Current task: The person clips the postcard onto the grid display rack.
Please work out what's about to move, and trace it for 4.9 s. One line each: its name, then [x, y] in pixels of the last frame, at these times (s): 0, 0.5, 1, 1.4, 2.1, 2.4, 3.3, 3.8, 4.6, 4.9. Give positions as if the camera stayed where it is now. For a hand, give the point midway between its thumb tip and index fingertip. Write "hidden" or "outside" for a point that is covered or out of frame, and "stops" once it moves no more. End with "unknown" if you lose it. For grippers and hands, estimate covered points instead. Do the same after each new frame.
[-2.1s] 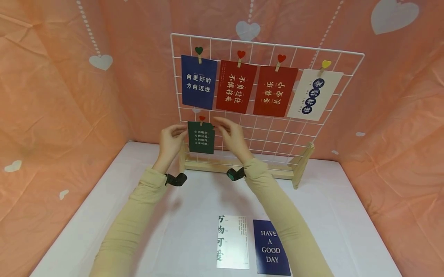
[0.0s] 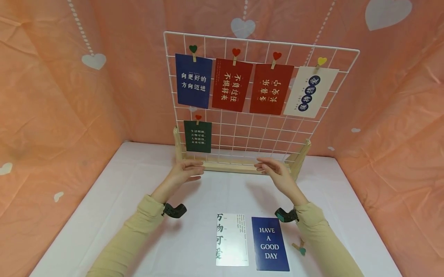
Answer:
left hand: [199, 167] [208, 178] [213, 189] [215, 195] [215, 198] [215, 199] [215, 207] [216, 211] [217, 214] [217, 215]
right hand: [257, 163] [272, 173] [283, 185] [288, 193] [299, 211] [302, 215] [304, 227] stops

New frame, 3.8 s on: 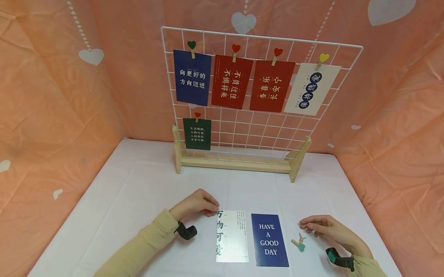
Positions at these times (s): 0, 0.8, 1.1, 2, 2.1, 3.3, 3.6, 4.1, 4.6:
white postcard with green calligraphy: [232, 236] [232, 237] [232, 237] [232, 232] [232, 229] [229, 222] [228, 220] stops
wooden clip with white heart: [301, 237] [301, 237] [301, 237] [301, 237] [301, 237] [302, 237] [302, 234] [298, 227] [297, 220]
left hand: [216, 209] [216, 212] [216, 213] [215, 210] [215, 208] [213, 201] [211, 200] stops
right hand: [302, 225] [302, 225] [302, 225] [302, 229] [302, 230] [298, 233] [299, 229] [298, 225] [297, 217]

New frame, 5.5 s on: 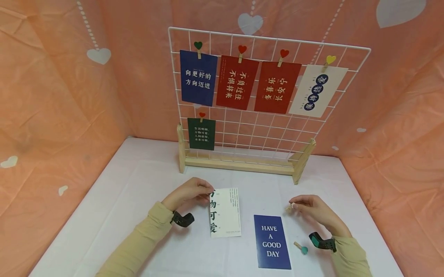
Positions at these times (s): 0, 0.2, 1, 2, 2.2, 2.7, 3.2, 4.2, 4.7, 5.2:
white postcard with green calligraphy: [225, 212] [224, 208] [231, 195] [230, 183] [229, 179] [231, 172] [233, 165] [230, 152] [231, 148] [230, 145]
wooden clip with white heart: [289, 207] [287, 203] [275, 192] [258, 182] [256, 180] [257, 174] [255, 163] [245, 143] [242, 136] [240, 131]
left hand: [211, 193] [210, 189] [211, 178] [213, 164] [213, 162] [215, 155] [217, 149] [216, 137] [216, 133] [216, 132]
right hand: [289, 205] [286, 201] [274, 190] [257, 179] [255, 178] [255, 172] [254, 163] [244, 141] [242, 134] [238, 129]

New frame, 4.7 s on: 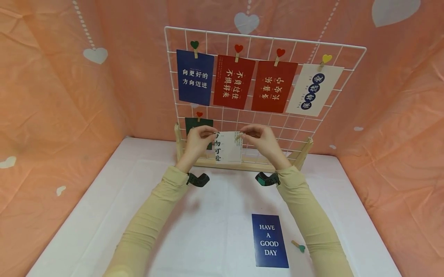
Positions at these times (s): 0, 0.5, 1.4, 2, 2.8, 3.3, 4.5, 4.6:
white postcard with green calligraphy: [228, 147] [227, 145] [227, 140] [228, 137] stops
wooden clip with white heart: [239, 135] [237, 131] [236, 124] [235, 122] [234, 120] [233, 120] [229, 120] [229, 120]
left hand: [214, 133] [214, 131] [215, 126] [217, 124] [217, 122] stops
right hand: [239, 134] [236, 129] [237, 121] [236, 119] [234, 117] [233, 117] [227, 117] [227, 117]

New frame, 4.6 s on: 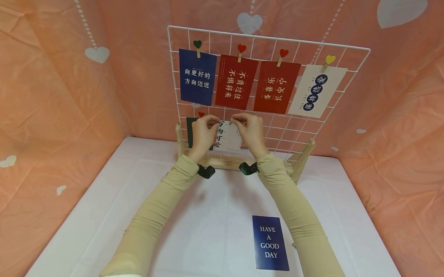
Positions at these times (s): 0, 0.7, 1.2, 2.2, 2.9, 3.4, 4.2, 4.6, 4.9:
left hand: [217, 121] [216, 122] [216, 122] [221, 129] [230, 139] [234, 153] [239, 169] [244, 184] [246, 193]
right hand: [229, 118] [232, 115] [232, 116] [241, 123] [248, 139] [264, 150] [277, 172] [286, 189] [291, 198]

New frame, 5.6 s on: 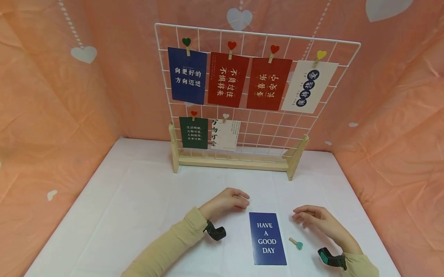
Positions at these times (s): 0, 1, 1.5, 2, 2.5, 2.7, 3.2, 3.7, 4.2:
blue HAVE A GOOD DAY postcard: [267, 239] [267, 239] [267, 239] [267, 239] [268, 240] [268, 240] [266, 233] [264, 228] [261, 222]
left hand: [246, 202] [248, 208] [247, 213] [248, 215] [248, 216] [248, 217] [246, 212] [245, 207] [244, 201]
right hand: [295, 214] [296, 226] unknown

